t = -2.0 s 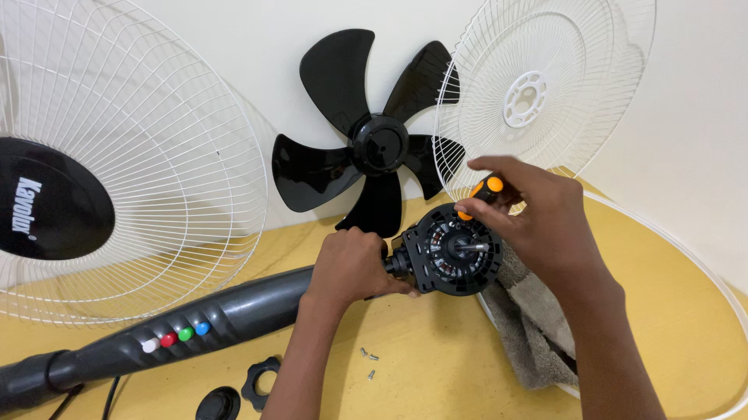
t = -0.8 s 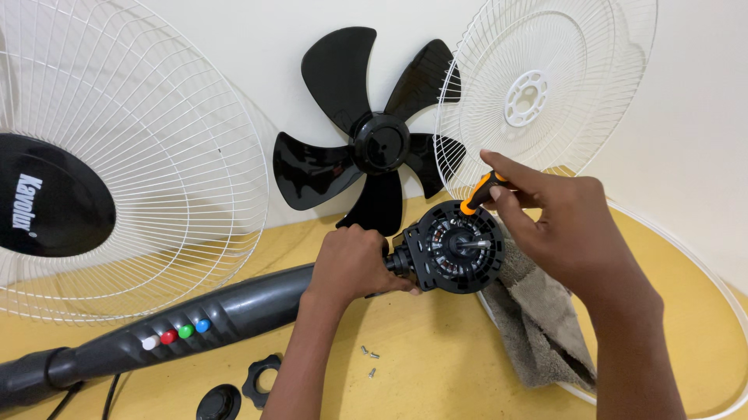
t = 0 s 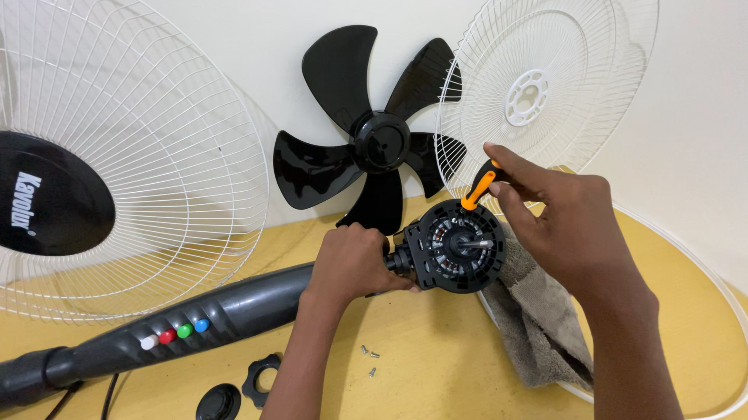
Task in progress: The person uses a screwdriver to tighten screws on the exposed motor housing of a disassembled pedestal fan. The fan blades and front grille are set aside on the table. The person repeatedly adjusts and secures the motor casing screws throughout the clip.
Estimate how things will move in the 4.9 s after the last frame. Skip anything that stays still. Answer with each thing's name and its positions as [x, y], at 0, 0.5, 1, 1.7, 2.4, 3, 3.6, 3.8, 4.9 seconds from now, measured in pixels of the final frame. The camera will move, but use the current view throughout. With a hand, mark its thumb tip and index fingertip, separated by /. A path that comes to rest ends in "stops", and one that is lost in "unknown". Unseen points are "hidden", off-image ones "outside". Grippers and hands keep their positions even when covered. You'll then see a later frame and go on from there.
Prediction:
orange and black screwdriver: [482, 186] [482, 189] [472, 200] [477, 192] [480, 195] [482, 193] [480, 198] [482, 193] [477, 191]
right hand: [495, 189]/[490, 146] [469, 193]/[498, 162] [474, 202]/[490, 181] [467, 194]/[494, 162] [463, 196]/[488, 176] [466, 192]/[496, 170] [462, 200]/[494, 188] [460, 191]/[486, 162] [474, 187]/[475, 153]

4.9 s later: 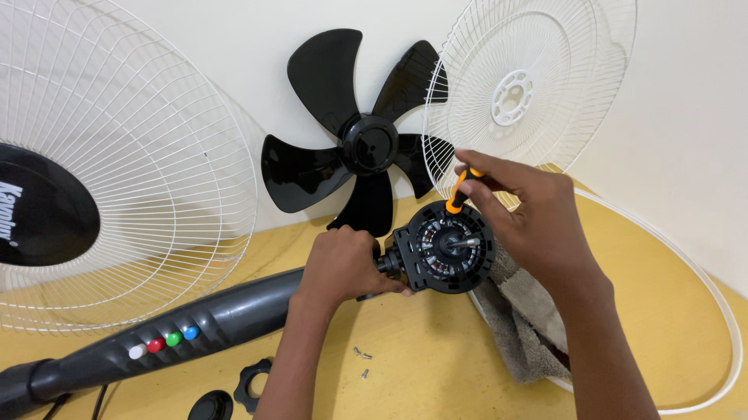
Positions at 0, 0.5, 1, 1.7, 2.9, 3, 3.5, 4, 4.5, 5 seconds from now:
right hand: [459, 185]/[460, 151] [454, 184]/[451, 156] [456, 190]/[464, 167] [449, 193]/[464, 166] [470, 185]/[459, 164] [468, 183]/[461, 160] [462, 208]/[478, 196] [448, 202]/[450, 188] [457, 199]/[470, 195] [452, 196]/[477, 197]

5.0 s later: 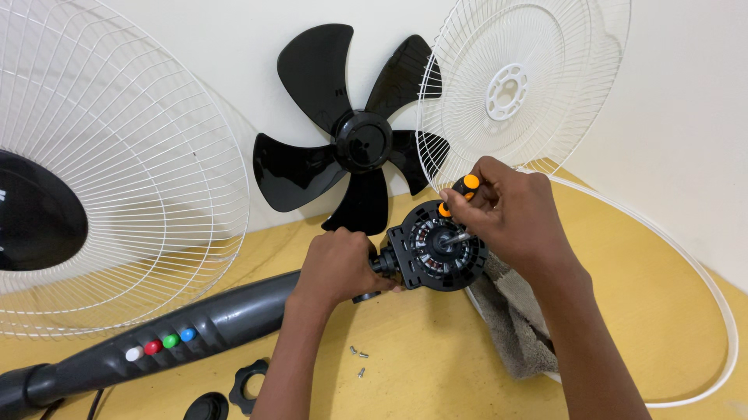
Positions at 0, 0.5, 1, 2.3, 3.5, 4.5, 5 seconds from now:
orange and black screwdriver: [459, 194] [460, 195] [455, 201] [451, 193] [379, 335] [397, 364] [397, 364]
left hand: [400, 298]/[360, 270] [386, 297]/[365, 276] [387, 286]/[370, 272] [387, 284]/[368, 269] [388, 280]/[369, 261] [389, 280]/[373, 257] [383, 279]/[374, 244]
right hand: [447, 196]/[472, 197] [446, 203]/[445, 181] [445, 212]/[447, 196] [433, 194]/[447, 190] [406, 365]/[394, 326] [367, 351]/[360, 340] [369, 346]/[359, 337]

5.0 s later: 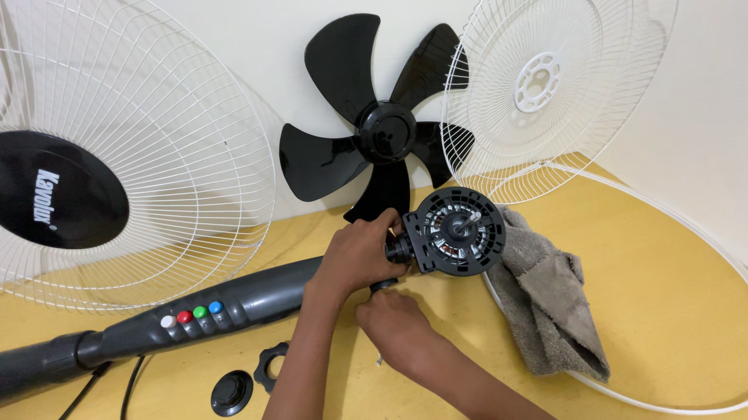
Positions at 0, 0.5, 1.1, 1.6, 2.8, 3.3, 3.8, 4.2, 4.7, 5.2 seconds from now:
left hand: [401, 269]/[393, 234] [401, 270]/[394, 234] [405, 268]/[395, 225] [401, 272]/[409, 216] [400, 254]/[413, 202] stops
right hand: [387, 336]/[377, 326] [388, 341]/[376, 327] [434, 297]/[432, 295] [510, 195]/[505, 191] [507, 219]/[500, 216] [502, 216]/[499, 213] [502, 217]/[497, 213] [502, 218]/[497, 211] [503, 221]/[494, 216] [497, 225]/[492, 221]

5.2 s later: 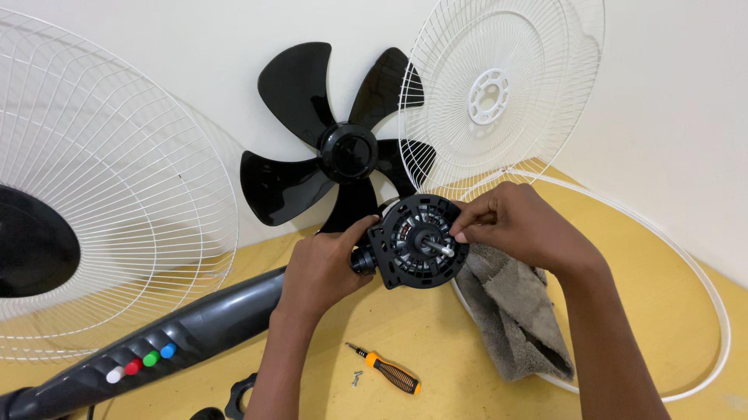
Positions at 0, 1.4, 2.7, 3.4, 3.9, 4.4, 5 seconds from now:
orange and black screwdriver: [387, 370] [387, 370] [387, 370] [387, 370] [379, 347] [496, 243] [466, 244]
right hand: [457, 235]/[453, 232] [439, 266]/[436, 252] [441, 231]/[428, 206] [462, 201]/[473, 204] [387, 363]/[385, 337] [489, 257]/[490, 242] [454, 257]/[454, 236]

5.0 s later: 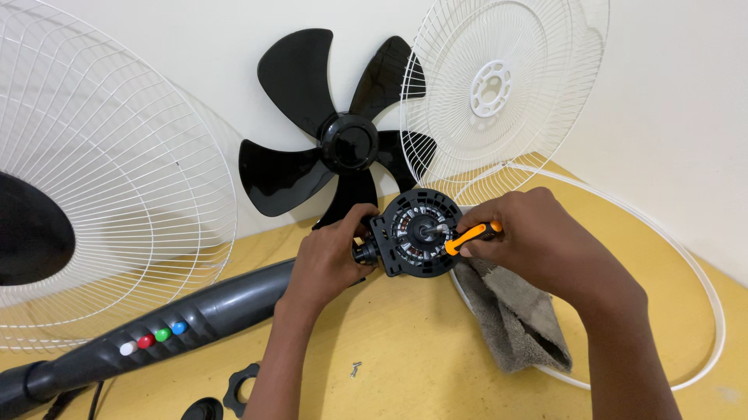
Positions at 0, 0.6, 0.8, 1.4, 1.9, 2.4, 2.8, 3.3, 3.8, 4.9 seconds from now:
orange and black screwdriver: [471, 237] [479, 235] [476, 236] [462, 242] [460, 247] [463, 242] [469, 239] [469, 238] [464, 237] [484, 217]
right hand: [458, 250]/[458, 228] [475, 253]/[470, 234] [462, 250]/[462, 224] [451, 256]/[459, 226] [453, 262]/[447, 244] [456, 257]/[455, 241] [461, 248]/[492, 237] [466, 251]/[469, 225] [455, 245]/[466, 212] [461, 223]/[461, 178]

